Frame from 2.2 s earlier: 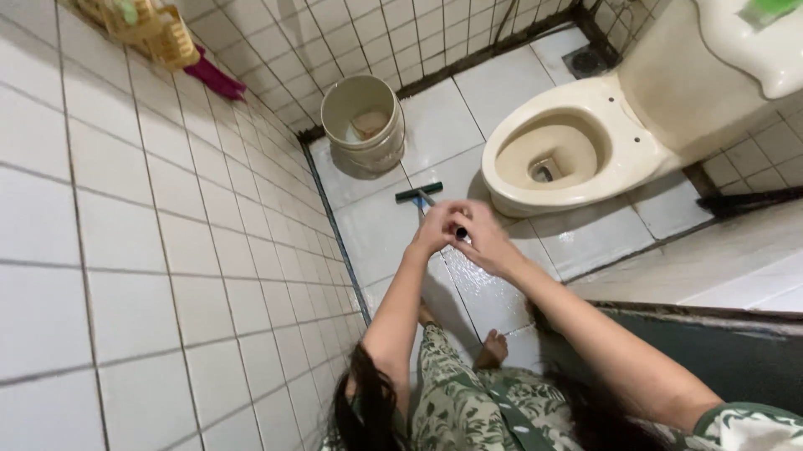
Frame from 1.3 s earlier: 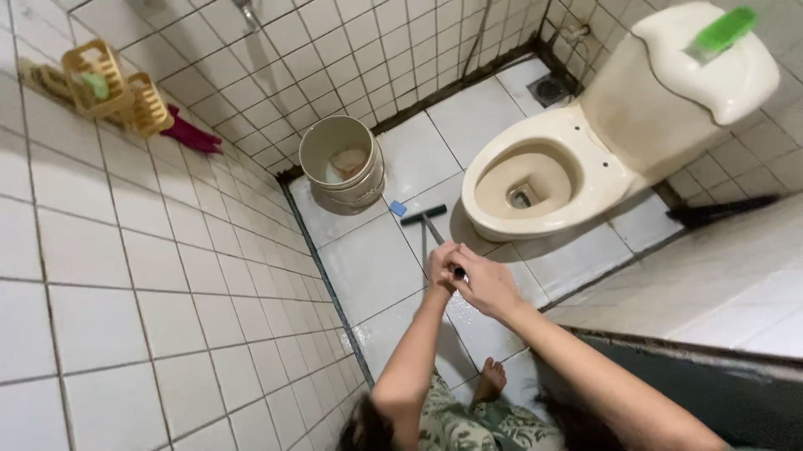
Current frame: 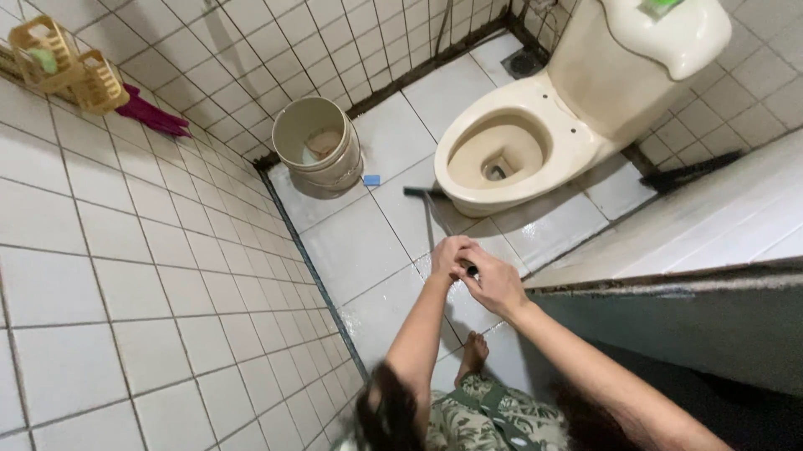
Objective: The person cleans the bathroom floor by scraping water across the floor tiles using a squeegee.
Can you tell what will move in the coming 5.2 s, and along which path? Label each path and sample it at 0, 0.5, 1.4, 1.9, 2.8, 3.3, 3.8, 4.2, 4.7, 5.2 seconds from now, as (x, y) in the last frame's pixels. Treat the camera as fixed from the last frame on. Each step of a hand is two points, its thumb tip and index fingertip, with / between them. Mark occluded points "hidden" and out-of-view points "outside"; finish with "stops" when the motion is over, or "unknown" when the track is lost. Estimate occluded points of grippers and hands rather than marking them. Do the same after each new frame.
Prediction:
long-handled squeegee with dark green head: (429, 195) (397, 199) (318, 98) (284, 101) (358, 184) (347, 213) (325, 197) (295, 193) (310, 185) (309, 179)
left hand: (478, 253)/(476, 250) (435, 225)/(427, 237) (356, 141)/(356, 155) (336, 132)/(337, 139) (399, 200)/(399, 204) (404, 229)/(405, 232) (383, 217)/(382, 222) (370, 213)/(367, 216) (367, 194)/(367, 199) (365, 198)/(366, 200)
right hand: (457, 268)/(460, 255) (407, 250)/(412, 241) (317, 149)/(322, 146) (303, 134)/(306, 130) (373, 209)/(378, 208) (380, 246)/(385, 247) (353, 227)/(358, 228) (336, 214)/(339, 217) (320, 186)/(327, 187) (332, 202)/(337, 204)

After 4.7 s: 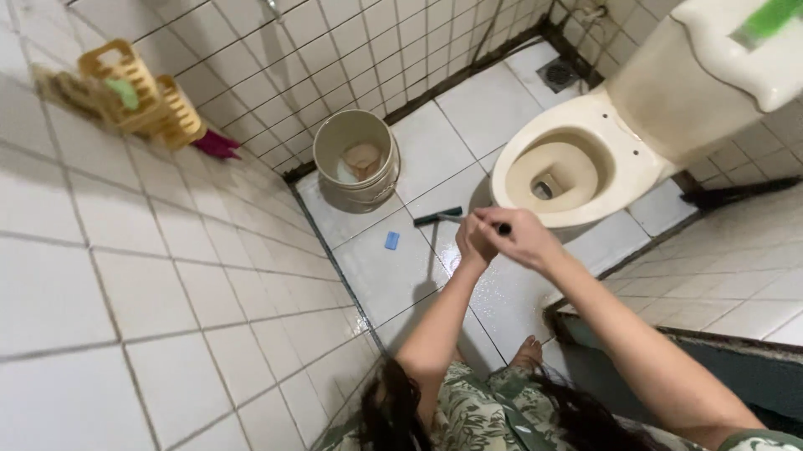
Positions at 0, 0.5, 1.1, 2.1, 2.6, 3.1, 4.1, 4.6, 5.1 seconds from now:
long-handled squeegee with dark green head: (443, 218) (448, 213) (442, 230) (567, 286) (599, 253) (546, 286) (441, 250) (418, 249) (470, 279)
left hand: (502, 220)/(494, 223) (511, 228)/(504, 228) (503, 234)/(498, 247) (623, 273)/(607, 276) (649, 282)/(639, 290) (595, 281)/(585, 278) (488, 257)/(485, 261) (473, 241)/(473, 251) (484, 258)/(490, 251)
right hand: (485, 227)/(486, 226) (500, 244)/(499, 245) (505, 267)/(501, 263) (648, 308)/(641, 303) (674, 332)/(665, 323) (618, 326)/(610, 309) (490, 299)/(484, 280) (478, 284)/(472, 269) (513, 296)/(504, 283)

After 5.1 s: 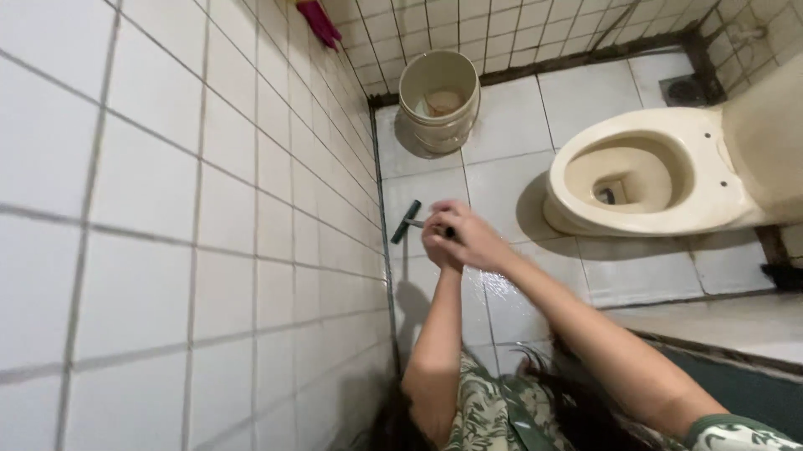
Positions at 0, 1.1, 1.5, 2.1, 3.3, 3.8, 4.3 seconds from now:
long-handled squeegee with dark green head: (410, 222) (398, 198) (362, 160) (319, 102) (444, 212) (393, 155) (355, 144)
left hand: (437, 218)/(447, 214) (438, 248)/(435, 254) (410, 208)/(406, 212) (372, 151)/(363, 153) (481, 251)/(475, 247) (436, 213)/(431, 213) (403, 202)/(397, 203)
right hand: (434, 241)/(433, 228) (433, 269)/(435, 279) (392, 218)/(396, 230) (346, 155)/(344, 166) (467, 252)/(471, 271) (415, 192)/(418, 213) (378, 171)/(379, 193)

